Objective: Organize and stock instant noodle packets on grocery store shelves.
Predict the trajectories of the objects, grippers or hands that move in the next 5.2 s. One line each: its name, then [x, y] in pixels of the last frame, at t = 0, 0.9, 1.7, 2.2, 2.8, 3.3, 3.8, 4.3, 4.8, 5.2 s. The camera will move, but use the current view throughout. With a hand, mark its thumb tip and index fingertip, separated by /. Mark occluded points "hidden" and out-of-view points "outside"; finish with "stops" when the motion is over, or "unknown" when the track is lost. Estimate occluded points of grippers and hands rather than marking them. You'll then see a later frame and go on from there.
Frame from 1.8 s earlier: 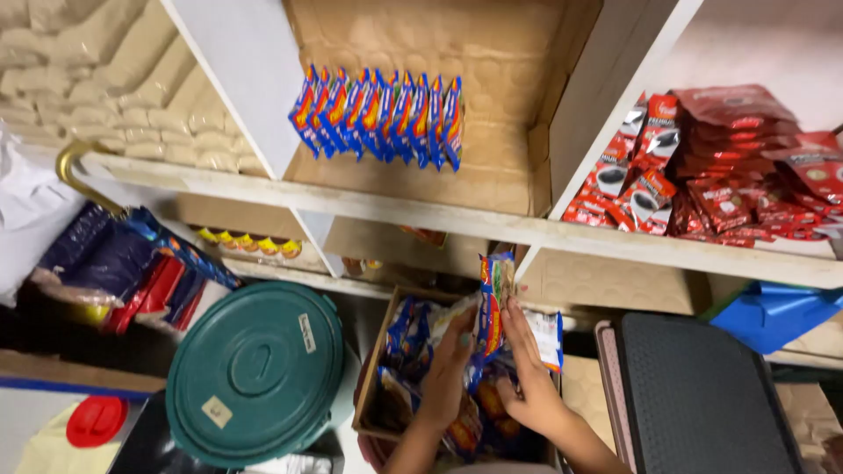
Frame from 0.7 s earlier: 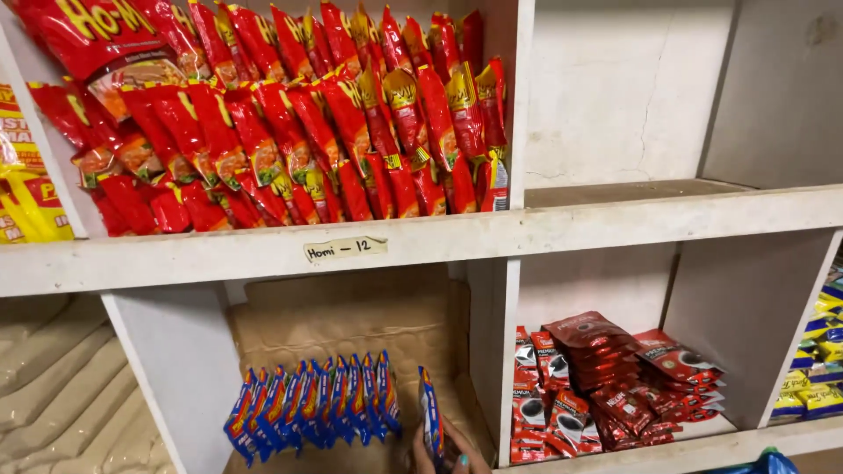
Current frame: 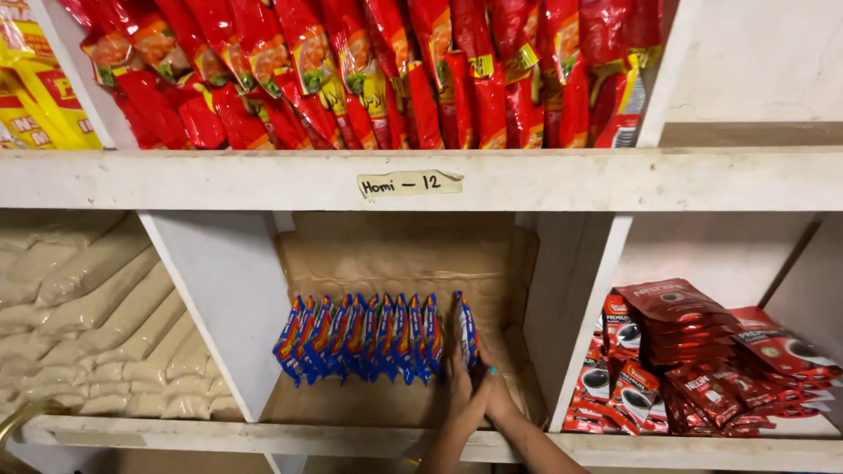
blue instant noodle packet: [466, 332] [450, 335] [446, 334] [446, 337] [449, 337] [446, 345] stops
left hand: [490, 370]/[458, 339] [450, 371]/[428, 366] [465, 366]/[462, 360] [481, 367]/[462, 352] [480, 368]/[463, 350] [479, 369]/[466, 353] [483, 438]/[474, 402] outside outside outside
right hand: [463, 366]/[467, 334] [449, 372]/[460, 334] [451, 373]/[454, 343] [457, 368]/[454, 347] [458, 367]/[459, 349] [458, 367]/[464, 349] [492, 400]/[497, 376] outside outside outside

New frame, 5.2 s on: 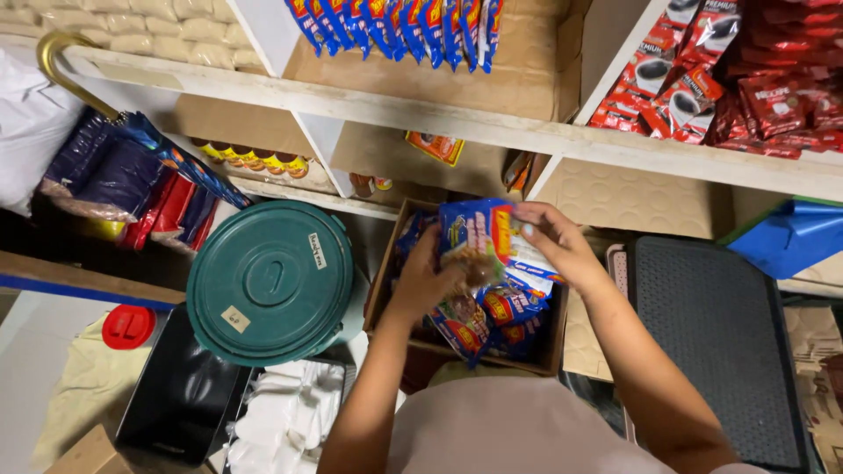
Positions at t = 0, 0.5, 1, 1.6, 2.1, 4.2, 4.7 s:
blue instant noodle packet: [476, 242] [495, 277] [494, 277] [494, 279] [487, 275] hidden hidden
left hand: [460, 267]/[453, 224] [488, 261]/[481, 248] [489, 263]/[482, 258] [486, 263]/[482, 257] [471, 260]/[477, 262] unknown
right hand: [524, 233]/[518, 212] [505, 255]/[498, 250] [511, 252]/[500, 249] [524, 242]/[508, 246] [526, 258]/[520, 267] unknown

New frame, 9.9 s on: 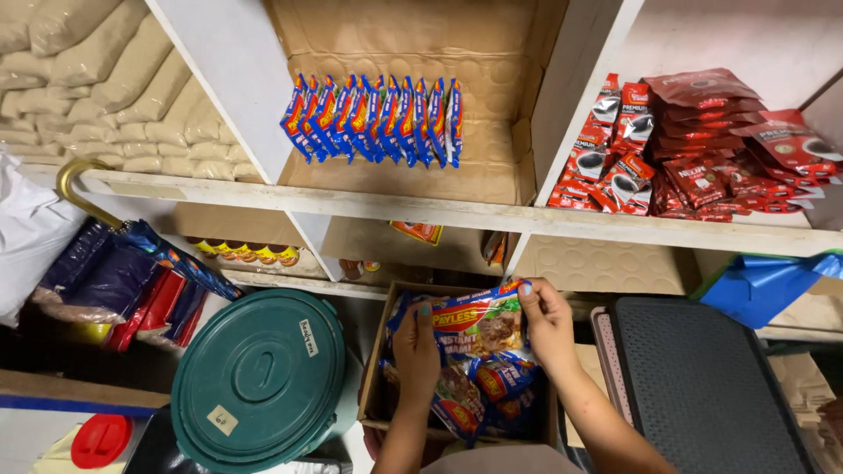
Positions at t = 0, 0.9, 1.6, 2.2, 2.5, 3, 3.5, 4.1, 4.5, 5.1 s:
blue instant noodle packet: [473, 327] [474, 325] [471, 324] [478, 319] [477, 306] [490, 276] [513, 267] [506, 286] [511, 258] [500, 151]
left hand: [426, 306]/[440, 306] [422, 304]/[437, 318] [410, 298]/[433, 286] [468, 330]/[466, 312] [464, 315]/[464, 303] [512, 324]/[483, 284] [552, 353]/[547, 307] [451, 276]/[435, 244] [500, 272]/[489, 231] [502, 183]/[491, 156]
right hand: [523, 287]/[513, 291] [525, 281]/[513, 290] [520, 273]/[503, 284] [519, 265]/[504, 277] [516, 266]/[511, 267] [535, 295]/[504, 271] [550, 272]/[500, 265] [557, 278]/[512, 270] [587, 269]/[517, 250] [545, 160]/[506, 149]

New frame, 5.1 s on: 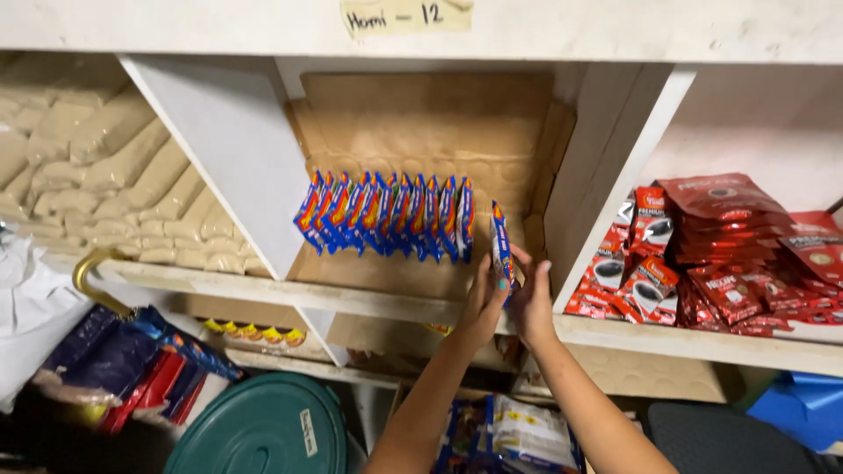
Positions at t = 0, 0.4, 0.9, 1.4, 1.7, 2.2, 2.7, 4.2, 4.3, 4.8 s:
blue instant noodle packet: [502, 250] [498, 213] [485, 216] [484, 213] [481, 210] [482, 212] [484, 209] [465, 272] stops
left hand: [505, 281]/[494, 253] [510, 242]/[488, 213] [489, 246]/[474, 232] [474, 249]/[470, 246] [474, 243]/[471, 241] [486, 247]/[454, 241] [482, 246]/[452, 241] outside/[430, 459] outside/[437, 473] outside
right hand: [547, 262]/[508, 248] [523, 232]/[492, 226] [511, 228]/[485, 221] [493, 232]/[489, 223] [494, 230]/[489, 221] [498, 227]/[479, 229] [492, 229]/[492, 218] [515, 450]/[505, 431] outside/[507, 459] outside

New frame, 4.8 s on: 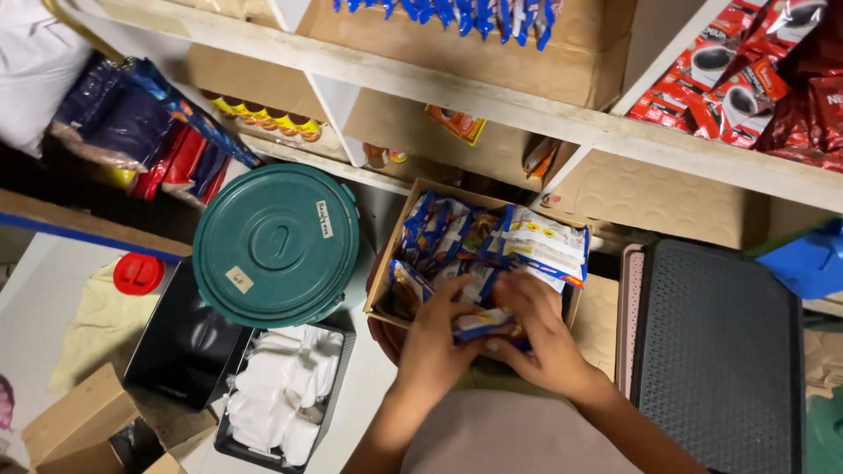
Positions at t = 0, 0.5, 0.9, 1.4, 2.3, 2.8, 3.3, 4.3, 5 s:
blue instant noodle packet: [482, 320] [507, 289] [492, 303] [484, 308] [483, 310] [473, 330] [465, 301] [461, 310] [412, 279]
left hand: [487, 338]/[462, 278] [462, 311]/[444, 277] [439, 290]/[440, 292] [429, 293]/[437, 299] [432, 307]/[437, 311] [446, 303]/[454, 305] [470, 309]/[470, 290] [422, 292]/[449, 297] [409, 291]/[410, 275]
right hand: [494, 338]/[501, 287] [557, 267]/[551, 269] [544, 266]/[526, 264] [549, 260]/[522, 258] [533, 247]/[526, 242] [463, 297]/[461, 289] [478, 275]/[479, 255] [480, 265]/[471, 266] [472, 285]/[465, 277]

